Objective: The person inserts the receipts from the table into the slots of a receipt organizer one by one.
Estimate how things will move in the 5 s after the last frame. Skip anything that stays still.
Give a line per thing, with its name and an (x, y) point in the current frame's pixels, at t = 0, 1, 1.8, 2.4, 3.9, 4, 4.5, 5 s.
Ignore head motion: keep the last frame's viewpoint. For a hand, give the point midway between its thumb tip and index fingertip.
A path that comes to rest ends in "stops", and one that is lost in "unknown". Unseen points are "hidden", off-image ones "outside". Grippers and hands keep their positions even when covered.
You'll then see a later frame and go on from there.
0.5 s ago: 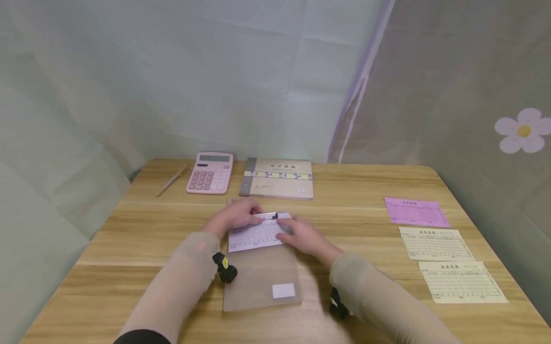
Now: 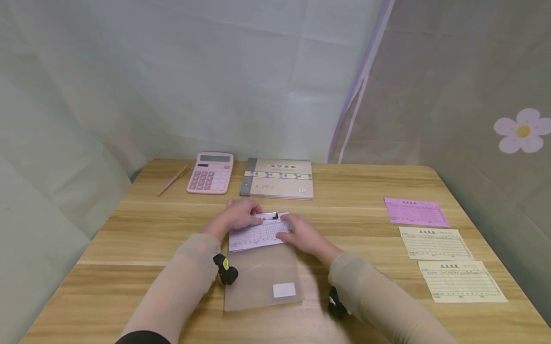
pink paper receipt: (417, 213) (417, 213) (417, 213) (409, 211) (399, 213) (399, 214) (400, 214) (395, 207)
right hand: (269, 227) (279, 229) (351, 211) (407, 206) (409, 214) (409, 214) (414, 212) (408, 203)

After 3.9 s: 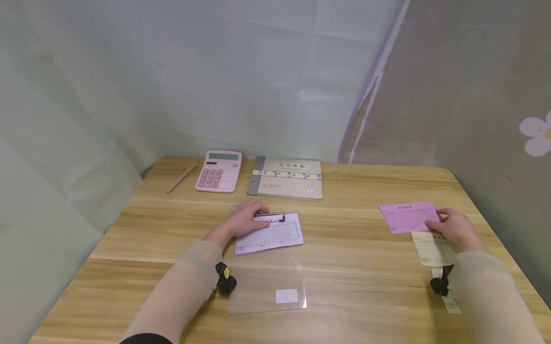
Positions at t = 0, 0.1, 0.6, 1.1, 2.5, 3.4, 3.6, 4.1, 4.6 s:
pink paper receipt: (412, 217) (412, 218) (413, 218) (408, 211) (339, 202) (284, 250) (277, 244) (268, 247) (270, 242)
clear plastic clipboard: (268, 265) (268, 265) (268, 265) (268, 265) (268, 265) (268, 265) (268, 265) (264, 278) (267, 275)
right hand: (423, 218) (423, 218) (429, 216) (422, 206) (349, 191) (296, 238) (291, 239) (282, 245) (284, 240)

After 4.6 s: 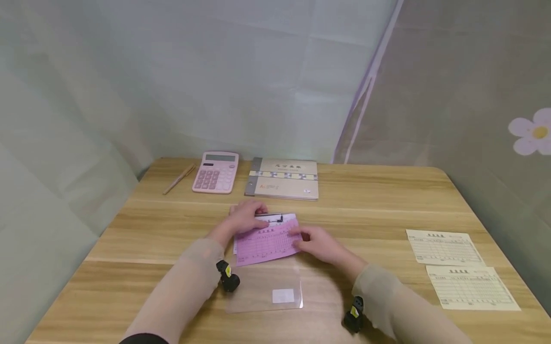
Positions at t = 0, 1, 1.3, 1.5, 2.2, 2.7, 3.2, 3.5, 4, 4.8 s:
right hand: (281, 239) (276, 240) (274, 237) (273, 234) (273, 230) (276, 233) (306, 229) (336, 222) (394, 216) (448, 241)

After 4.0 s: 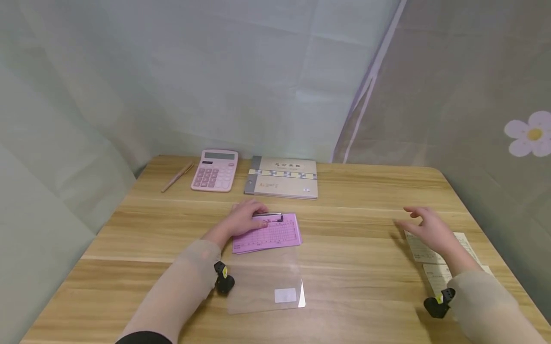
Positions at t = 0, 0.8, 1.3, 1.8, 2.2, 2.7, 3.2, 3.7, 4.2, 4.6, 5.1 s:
yellow paper receipt: (431, 250) (439, 247) (438, 247) (423, 243) (420, 243) (408, 242) (400, 239) stops
right hand: (393, 216) (445, 240) (442, 246) (428, 239) (432, 243) (423, 243) (412, 240) (410, 237) stops

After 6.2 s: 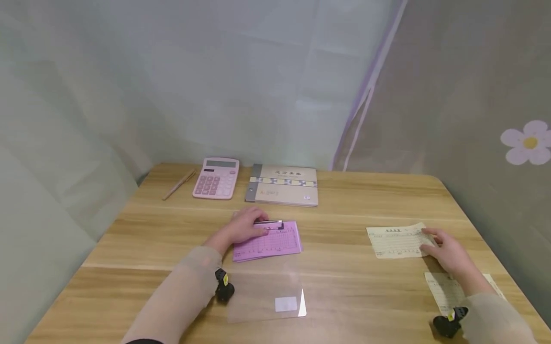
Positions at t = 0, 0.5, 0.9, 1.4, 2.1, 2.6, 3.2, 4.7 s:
yellow paper receipt: (401, 241) (396, 239) (376, 234) (350, 229) (297, 245) (281, 252) (272, 252) (270, 250)
right hand: (412, 237) (404, 236) (385, 230) (361, 223) (308, 237) (291, 247) (281, 247) (284, 242)

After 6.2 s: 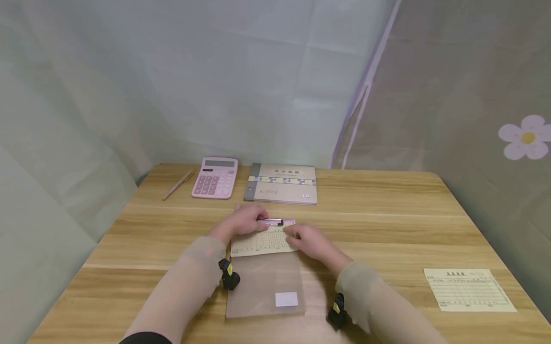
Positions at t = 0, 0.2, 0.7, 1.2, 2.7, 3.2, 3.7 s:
yellow paper receipt: (469, 290) (469, 290) (469, 290) (469, 290) (469, 290) (469, 290) (453, 282)
right hand: (275, 235) (275, 234) (275, 234) (300, 235) (429, 255) (469, 278) (451, 271)

